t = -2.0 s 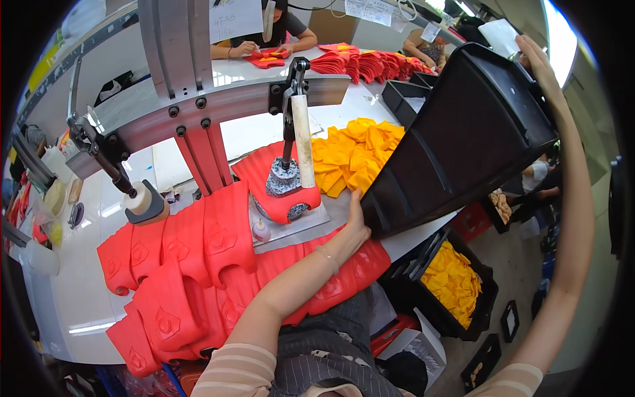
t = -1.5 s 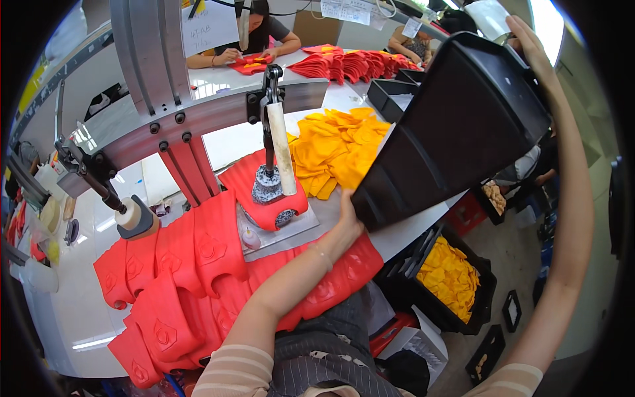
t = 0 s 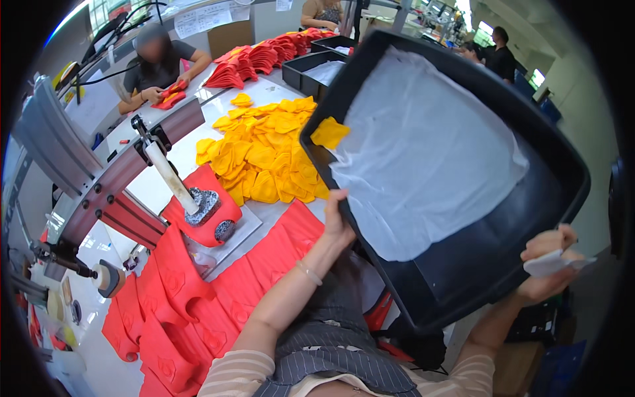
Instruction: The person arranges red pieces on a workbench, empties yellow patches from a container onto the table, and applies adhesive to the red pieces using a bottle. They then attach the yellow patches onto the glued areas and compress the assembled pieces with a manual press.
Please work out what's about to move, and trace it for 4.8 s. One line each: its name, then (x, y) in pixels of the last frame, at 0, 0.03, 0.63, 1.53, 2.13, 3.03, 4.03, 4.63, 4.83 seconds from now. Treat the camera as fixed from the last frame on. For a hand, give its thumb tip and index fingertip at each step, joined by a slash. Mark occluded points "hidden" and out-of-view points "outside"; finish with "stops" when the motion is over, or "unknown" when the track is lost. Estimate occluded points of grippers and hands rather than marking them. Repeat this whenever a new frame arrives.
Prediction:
black plastic bin: (444, 179) (443, 169) (443, 160) (362, 91) (350, 78) (344, 76) stops
white paper slip: (554, 263) (555, 256) (547, 224) (425, 100) (419, 79) (269, 285) (164, 327) (297, 164) (281, 163)
left hand: (351, 187)/(367, 180) (342, 182)/(361, 175) (379, 154)/(382, 154) (367, 102)/(340, 98) (322, 194)/(324, 180) (269, 285)/(275, 275) (171, 338)/(171, 334) (185, 250)/(180, 231) (216, 81)/(219, 57)
right hand: (570, 274)/(557, 254) (574, 266)/(559, 247) (548, 245)/(554, 237) (427, 104)/(425, 109) (426, 81)/(426, 88) (277, 292)/(260, 281) (164, 319)/(161, 311) (307, 152)/(305, 153) (288, 151)/(288, 150)

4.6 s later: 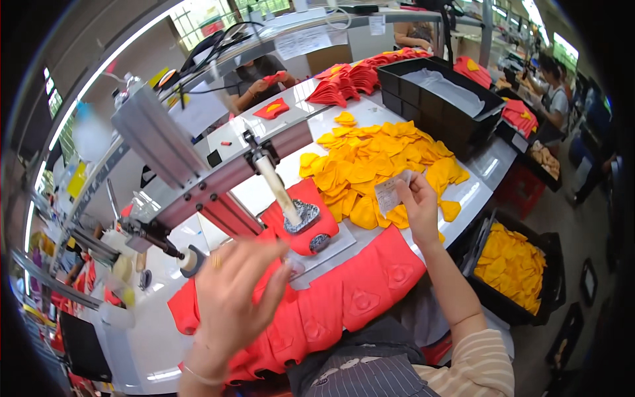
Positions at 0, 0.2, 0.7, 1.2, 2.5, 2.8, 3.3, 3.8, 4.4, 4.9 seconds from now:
white paper slip: (391, 194) (381, 187) (371, 142) (361, 34) (354, 31) (356, 29) (361, 27) (353, 32) (361, 37) (340, 28)
left hand: (281, 259)/(279, 243) (317, 112)/(318, 88) (326, 41)/(339, 28) (327, 19)/(337, 17) (334, 27)/(334, 17) (335, 25)/(334, 17) (340, 24)/(340, 18) (340, 22)/(336, 17) (352, 20)/(341, 14) (330, 40)/(335, 30)
right hand: (401, 183)/(399, 184) (383, 180)/(384, 178) (367, 141)/(367, 142) (345, 37)/(357, 35) (335, 31)/(352, 28) (336, 29)/(355, 28) (338, 28)/(356, 27) (342, 28)/(355, 30) (333, 39)/(338, 43) (361, 118)/(353, 121)

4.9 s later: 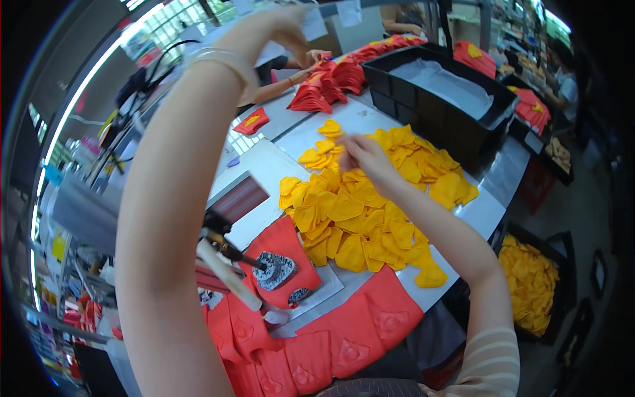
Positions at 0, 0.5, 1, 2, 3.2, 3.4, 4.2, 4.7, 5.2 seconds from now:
pile of yellow patches: (372, 203) (372, 203) (372, 203) (372, 203) (391, 199) (389, 204) (385, 203) (383, 204) (384, 210)
left hand: (307, 45)/(314, 29) outside/(379, 376) (357, 391)/(360, 379) outside/(370, 388) outside outside (297, 383)/(311, 382) (279, 385)/(295, 384) (282, 387)/(300, 388)
right hand: (356, 141)/(347, 145) (460, 300)/(453, 302) (405, 350)/(363, 357) (430, 249)/(452, 222) (319, 209)/(319, 191) (336, 197)/(341, 185) (321, 163)/(322, 133) (331, 161)/(331, 141) (367, 160)/(365, 135)

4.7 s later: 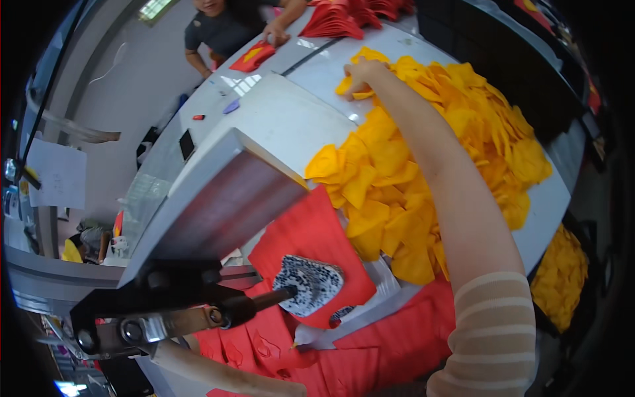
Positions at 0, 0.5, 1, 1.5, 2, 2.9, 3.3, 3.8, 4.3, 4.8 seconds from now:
pile of yellow patches: (427, 159) (436, 176) (447, 195) (441, 259) stops
white glue bottle: (308, 334) (308, 334) (308, 334) (308, 334) (308, 334) (308, 334) (308, 334) (308, 334) (320, 309) (332, 373)
red molded piece: outside outside outside outside outside outside outside outside outside (238, 390)
left hand: (306, 374)/(323, 372) (309, 377)/(328, 376) (316, 374)/(336, 370) (313, 373)/(334, 370) (310, 375)/(332, 368) (323, 388)/(353, 388) (330, 394)/(360, 392) outside outside/(244, 395) outside
right hand: (356, 100)/(353, 73) (413, 100)/(404, 66) (457, 142)/(469, 106) (405, 89)/(410, 72) (370, 78)/(375, 69) (463, 373)/(455, 334) unknown

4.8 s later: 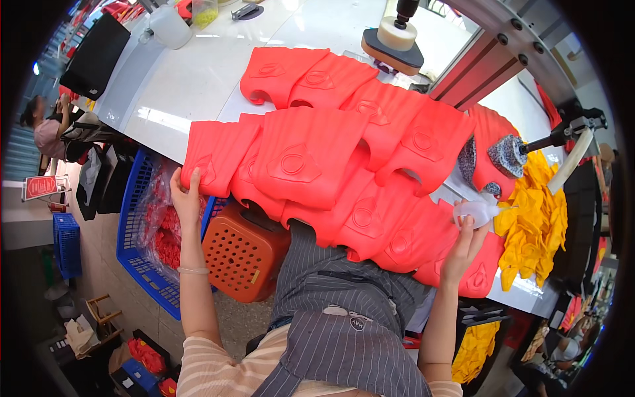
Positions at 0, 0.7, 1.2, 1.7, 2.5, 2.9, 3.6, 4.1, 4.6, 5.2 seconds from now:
white glue bottle: (475, 212) (450, 217) (445, 228) (512, 294) (491, 308) (488, 306) (466, 294) (469, 292) (429, 273) (443, 259)
red molded piece: (306, 156) (306, 156) (305, 159) (311, 198) (394, 226) (384, 211) (361, 199) (341, 172) (318, 172) (286, 173)
red molded piece: (213, 157) (220, 142) (215, 144) stops
left hand: (192, 172)/(181, 169) (196, 143)/(179, 141) (257, 165)/(264, 150) (242, 220)/(283, 190) (336, 241)/(354, 207) (307, 210)/(333, 204) (282, 193)/(316, 180) (248, 176)/(283, 155) unknown
right hand: (472, 217)/(477, 202) (445, 224)/(450, 207) (443, 234)/(444, 218) (517, 303)/(505, 287) (483, 304)/(487, 306) (490, 309)/(481, 300) (457, 294)/(462, 293) (471, 295)/(459, 287) (417, 274)/(425, 271) (444, 261)/(433, 254)

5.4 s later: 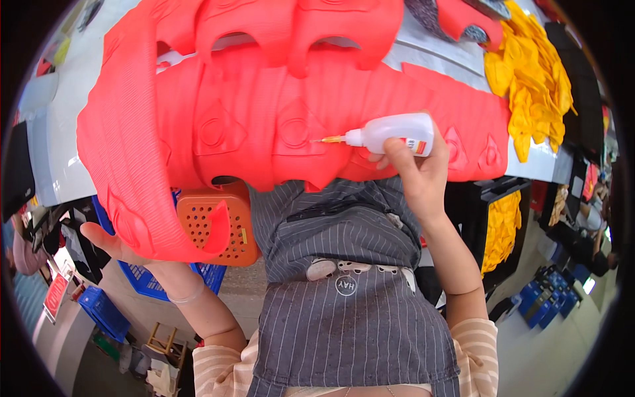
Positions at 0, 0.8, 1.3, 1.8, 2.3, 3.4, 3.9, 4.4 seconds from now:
white glue bottle: (395, 134) (345, 87) (256, 104) (266, 103) (159, 113) (108, 120) (96, 155) (105, 56)
red molded piece: (131, 159) (119, 181) (115, 198) (117, 198) (116, 215) (119, 226) (121, 232) (122, 231)
left hand: (84, 219)/(113, 177) (84, 231)/(101, 188) (91, 245)/(100, 209) (96, 245)/(100, 206) (101, 256)/(106, 233) (112, 274)/(109, 236) (116, 277)/(111, 239) (116, 271)/(114, 236)
right hand: (390, 137)/(388, 130) (341, 83)/(330, 88) (242, 119)/(257, 98) (252, 115)/(265, 90) (148, 125)/(162, 106) (97, 130)/(114, 119) (94, 172)/(101, 150) (89, 60)/(112, 58)

